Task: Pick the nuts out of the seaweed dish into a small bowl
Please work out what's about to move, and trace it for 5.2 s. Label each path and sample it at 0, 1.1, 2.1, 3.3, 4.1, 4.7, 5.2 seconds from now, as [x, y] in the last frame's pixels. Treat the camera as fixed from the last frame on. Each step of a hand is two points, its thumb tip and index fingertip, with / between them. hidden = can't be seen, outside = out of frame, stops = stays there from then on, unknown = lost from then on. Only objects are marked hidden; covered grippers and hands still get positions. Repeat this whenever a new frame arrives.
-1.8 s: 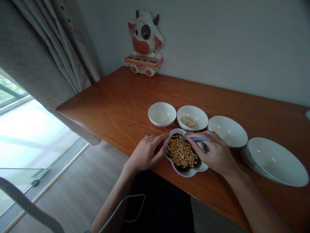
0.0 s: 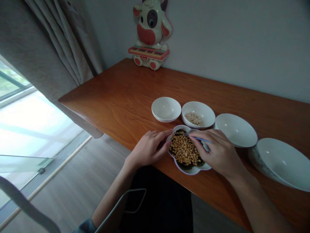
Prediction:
blue tweezers: [200, 138] [201, 141] [200, 140] [203, 140] [201, 140] [212, 147] [228, 131]
right hand: [194, 139]/[190, 136] [194, 139]/[190, 137] [193, 140]/[191, 136] [195, 139]/[192, 136] [193, 139]/[190, 134] [200, 140]/[197, 137] [219, 131]/[219, 122]

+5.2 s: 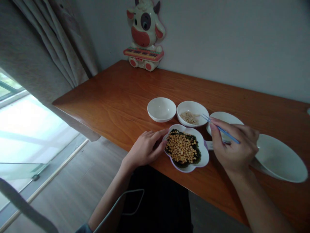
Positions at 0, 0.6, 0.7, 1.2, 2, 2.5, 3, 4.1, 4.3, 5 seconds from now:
blue tweezers: [220, 129] [222, 135] [224, 137] [214, 137] stops
small white bowl with pale nuts: [193, 114] [193, 114] [193, 114] [193, 114] [193, 114] [193, 114] [193, 114] [167, 91] [162, 93] [157, 101]
small empty white bowl: [162, 109] [162, 109] [162, 109] [162, 109] [162, 109] [162, 109] [162, 109] [162, 109] [173, 111] [180, 109]
left hand: [168, 142]/[171, 131] [167, 142]/[171, 131] [168, 142]/[171, 132] [168, 143]/[171, 132] [168, 142]/[172, 131] [164, 126]/[170, 116] [172, 107]/[170, 111] [166, 104]/[164, 100] [168, 103]/[163, 97] unknown
right hand: [212, 128]/[212, 120] [209, 133]/[209, 128] [209, 134]/[208, 131] [204, 135]/[202, 131] stops

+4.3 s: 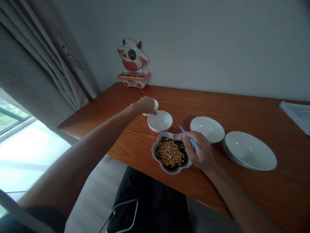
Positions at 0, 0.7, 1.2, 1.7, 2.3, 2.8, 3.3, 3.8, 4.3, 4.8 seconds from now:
blue tweezers: [189, 138] [190, 139] [193, 136] [192, 136] [204, 155] [209, 172] [227, 182] [230, 183] [229, 186] [230, 187]
small white bowl with pale nuts: [150, 107] [147, 115] [145, 120] stops
small empty white bowl: [160, 121] [166, 119] [170, 118] stops
right hand: [185, 139]/[180, 136] [184, 139]/[180, 137] [188, 136]/[183, 133] [188, 137]/[184, 134] [196, 153]/[192, 150] [203, 172]/[197, 161] [219, 182]/[220, 166] [220, 183]/[225, 169] [220, 183]/[225, 168] [221, 183]/[228, 168]

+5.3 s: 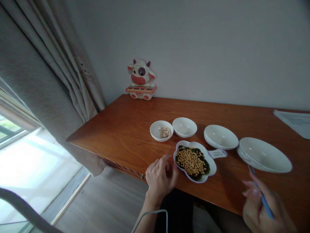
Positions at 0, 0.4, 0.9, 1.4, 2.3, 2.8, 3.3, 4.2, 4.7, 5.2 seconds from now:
blue tweezers: [261, 193] [260, 193] [260, 192] [267, 184] [239, 181] [247, 184] [244, 188] [245, 189] [245, 186] [241, 184]
left hand: [173, 164]/[171, 157] [173, 165]/[171, 157] [172, 164]/[170, 157] [173, 155]/[170, 151] stops
right hand: [252, 191]/[253, 174] [252, 191]/[253, 174] [249, 192]/[249, 172] [259, 183]/[244, 168] [231, 176]/[226, 162] [235, 179]/[230, 164] [232, 180]/[227, 166] [233, 181]/[231, 167] [231, 178]/[229, 164] [229, 178]/[226, 163]

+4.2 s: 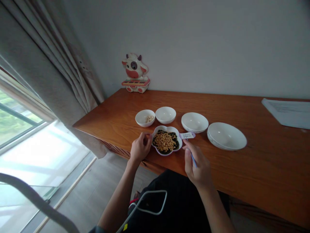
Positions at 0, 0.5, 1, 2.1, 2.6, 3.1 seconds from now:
blue tweezers: [191, 156] [192, 154] [190, 153] [194, 149] [197, 151] [186, 138]
right hand: [186, 152]/[183, 140] [186, 150]/[183, 139] [185, 150]/[182, 138] [190, 150]/[187, 138] [193, 151]/[189, 141] [184, 138]/[181, 130]

